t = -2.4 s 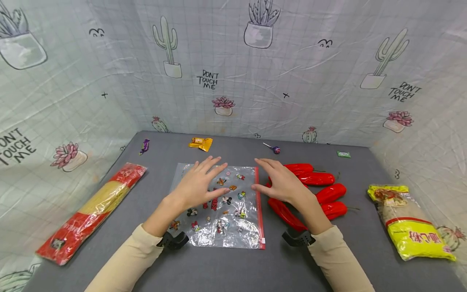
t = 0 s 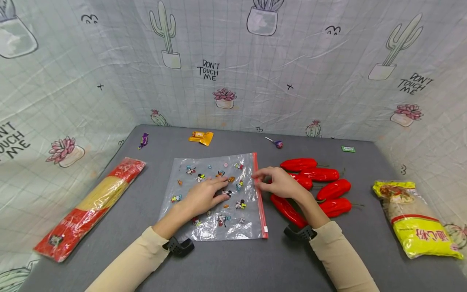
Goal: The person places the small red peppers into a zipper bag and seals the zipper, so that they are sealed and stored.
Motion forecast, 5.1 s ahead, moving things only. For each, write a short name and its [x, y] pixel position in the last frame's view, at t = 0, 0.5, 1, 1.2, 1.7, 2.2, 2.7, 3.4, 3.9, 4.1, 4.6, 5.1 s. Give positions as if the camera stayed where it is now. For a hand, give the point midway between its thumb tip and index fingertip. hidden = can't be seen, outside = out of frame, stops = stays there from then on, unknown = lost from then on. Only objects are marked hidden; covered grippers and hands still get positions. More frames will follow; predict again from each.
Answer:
red pepper: [300, 181] [300, 181] [300, 181] [300, 181] [300, 181] [300, 181] [300, 181] [300, 181] [292, 180] [291, 175] [276, 171] [256, 182]
left hand: [227, 190] [226, 190] [225, 190] [223, 186] [218, 178] [210, 171] [212, 174] stops
right hand: [253, 183] [250, 190] [249, 187] [250, 183] [255, 183] [255, 185] [271, 170] [296, 176] [298, 182] [298, 176] [283, 172] [259, 182]

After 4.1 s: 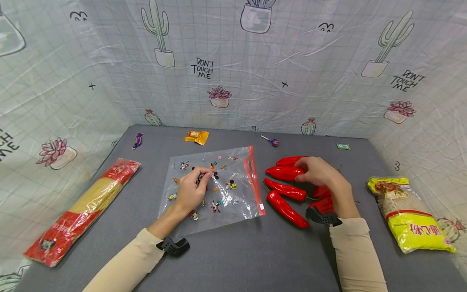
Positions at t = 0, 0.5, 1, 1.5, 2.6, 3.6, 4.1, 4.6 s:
red pepper: [286, 173] [272, 170] [252, 181] [242, 183] [232, 189] stops
red pepper: [292, 161] [292, 161] [292, 161] [292, 161] [292, 161] [291, 165] [290, 165] [274, 167]
right hand: [294, 174] [279, 171] [256, 181] [250, 181] [280, 160] [296, 162] [295, 165] [278, 167]

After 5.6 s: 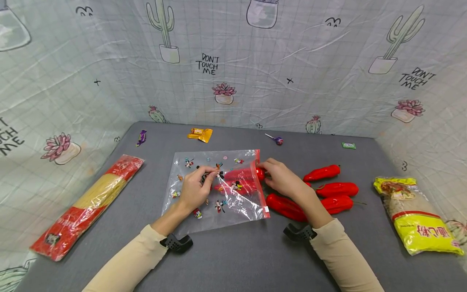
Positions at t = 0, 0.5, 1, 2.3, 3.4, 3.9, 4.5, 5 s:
red pepper: [322, 173] [322, 173] [322, 173] [322, 173] [317, 176] [318, 171] [307, 160] [292, 159]
right hand: [259, 173] [260, 173] [278, 165] [304, 165] [317, 172] [321, 169] [316, 164] [301, 161]

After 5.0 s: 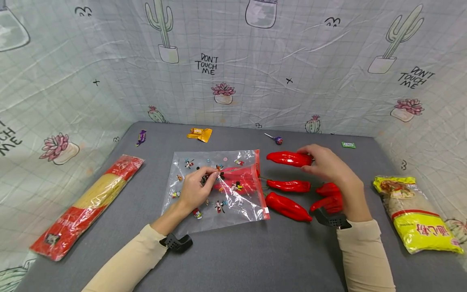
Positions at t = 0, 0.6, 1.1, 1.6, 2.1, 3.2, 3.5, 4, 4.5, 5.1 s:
red pepper: [290, 159] [282, 160] [276, 171] [267, 175] [262, 175] [243, 174] [239, 174] stops
right hand: [300, 161] [293, 163] [284, 172] [276, 176] [270, 178] [253, 177] [253, 175] [266, 177] [280, 181] [301, 181]

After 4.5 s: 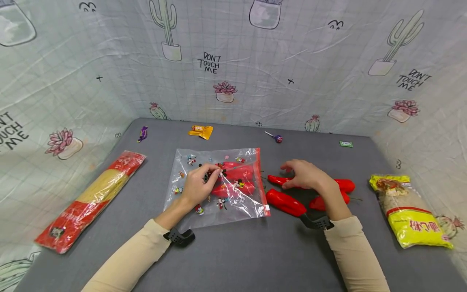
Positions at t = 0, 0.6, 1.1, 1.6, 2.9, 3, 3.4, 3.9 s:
red pepper: [282, 181] [291, 180] [287, 179] [269, 183] [243, 183] [242, 183] stops
right hand: [280, 179] [300, 179] [296, 178] [276, 184] [252, 184] [256, 182] [267, 190] [266, 200]

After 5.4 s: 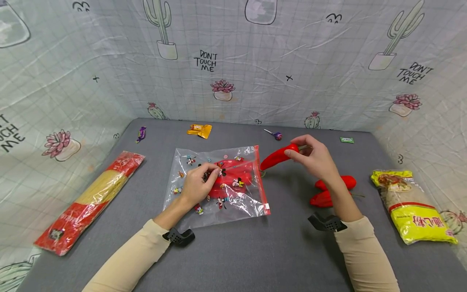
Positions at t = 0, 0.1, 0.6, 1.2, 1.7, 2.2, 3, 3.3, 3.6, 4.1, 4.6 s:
red pepper: [279, 156] [273, 157] [252, 165] [238, 164] [231, 163] stops
red pepper: [325, 199] [325, 199] [325, 199] [325, 199] [325, 199] [325, 199] [325, 199] [331, 201] [330, 201] [312, 193] [287, 190]
right hand: [288, 148] [284, 150] [265, 165] [256, 168] [256, 171] [275, 167] [335, 189] [342, 198] [340, 202] [323, 194] [300, 189]

